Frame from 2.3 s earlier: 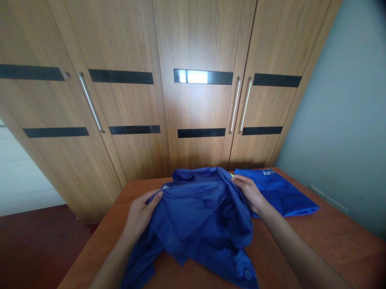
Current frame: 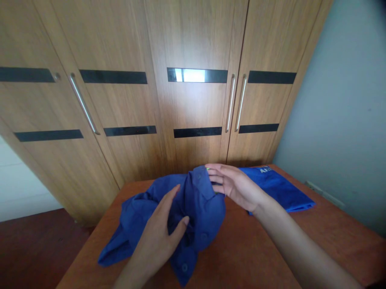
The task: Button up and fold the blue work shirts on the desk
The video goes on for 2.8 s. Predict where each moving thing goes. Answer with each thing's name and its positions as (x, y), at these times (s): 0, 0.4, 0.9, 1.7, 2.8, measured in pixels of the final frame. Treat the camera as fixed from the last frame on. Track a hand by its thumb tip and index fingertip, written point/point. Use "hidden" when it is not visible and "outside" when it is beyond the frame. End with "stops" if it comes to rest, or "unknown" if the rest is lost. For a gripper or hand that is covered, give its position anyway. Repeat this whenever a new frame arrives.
blue work shirt with reflective stripes: (178, 213) (167, 220) (168, 219) (173, 220) (180, 226)
left hand: (184, 220)/(180, 189) (154, 209)/(155, 192) (157, 217)/(159, 192) (177, 212)/(185, 205) (173, 195)/(177, 195)
right hand: (215, 168)/(206, 168) (199, 186)/(194, 180) (201, 195)/(202, 177) (208, 163)/(212, 156) (223, 241)/(225, 246)

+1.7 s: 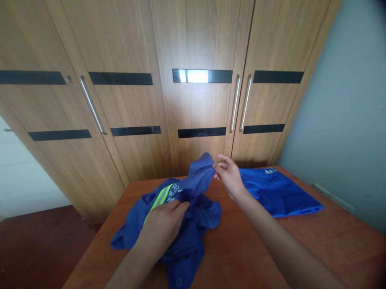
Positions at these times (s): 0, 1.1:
blue work shirt with reflective stripes: (178, 218) (185, 226)
left hand: (182, 211)/(190, 204) (177, 194)/(181, 195)
right hand: (213, 163)/(216, 156) (227, 241)/(229, 247)

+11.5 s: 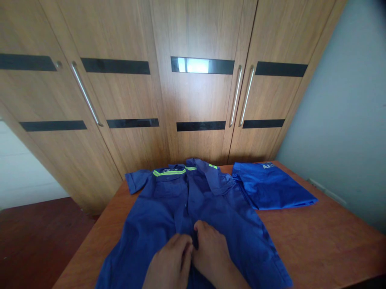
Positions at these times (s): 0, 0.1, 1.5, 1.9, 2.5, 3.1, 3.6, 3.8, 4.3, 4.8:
blue work shirt with reflective stripes: (190, 223) (190, 223) (192, 222) (192, 222) (192, 222) (192, 223) (193, 223) (193, 221) (193, 214) (193, 215)
right hand: (195, 242)/(194, 235) (198, 243)/(194, 235) (201, 231)/(199, 229) (201, 236)/(196, 229) (203, 237)/(198, 237) (201, 227)/(200, 233) (194, 210)/(193, 207) (195, 209)/(193, 203) (198, 204)/(196, 204) (199, 202)/(198, 206)

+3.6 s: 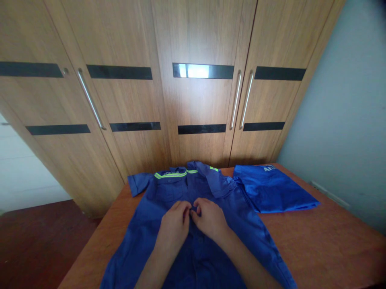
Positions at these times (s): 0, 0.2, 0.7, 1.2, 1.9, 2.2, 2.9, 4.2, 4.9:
blue work shirt with reflective stripes: (194, 226) (194, 225) (194, 217) (194, 218) (195, 217) (195, 217) (195, 218) stops
left hand: (186, 212)/(192, 212) (187, 205)/(192, 205) (186, 215)/(188, 216) (182, 211)/(184, 214) (193, 201)/(192, 203) (192, 204)/(194, 205) (191, 205)/(196, 207) (194, 204)/(195, 206) (183, 186)/(187, 184)
right hand: (195, 213)/(194, 210) (197, 212)/(194, 206) (199, 207)/(197, 207) (200, 206)/(199, 209) (200, 202)/(197, 204) (200, 202)/(197, 206) (197, 210)/(193, 203) (200, 199)/(198, 202) (192, 190)/(193, 185)

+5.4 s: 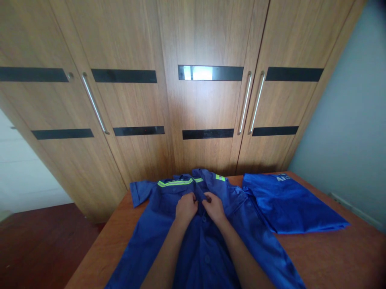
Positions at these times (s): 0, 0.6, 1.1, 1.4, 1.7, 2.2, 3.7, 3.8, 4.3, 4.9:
left hand: (196, 202)/(196, 201) (193, 202)/(195, 199) (194, 202)/(194, 200) (193, 203)/(193, 201) (196, 193)/(196, 194) (197, 198)/(199, 198) (197, 197)/(200, 198) (197, 194)/(199, 197) (199, 197)/(201, 199) (201, 204)/(203, 204)
right hand: (205, 201)/(201, 197) (203, 198)/(201, 197) (204, 198)/(201, 197) (204, 198)/(202, 197) (205, 196)/(202, 195) (206, 195)/(204, 193) (199, 207)/(198, 194) (197, 208)/(196, 194) (203, 197)/(200, 197) (206, 198)/(204, 201)

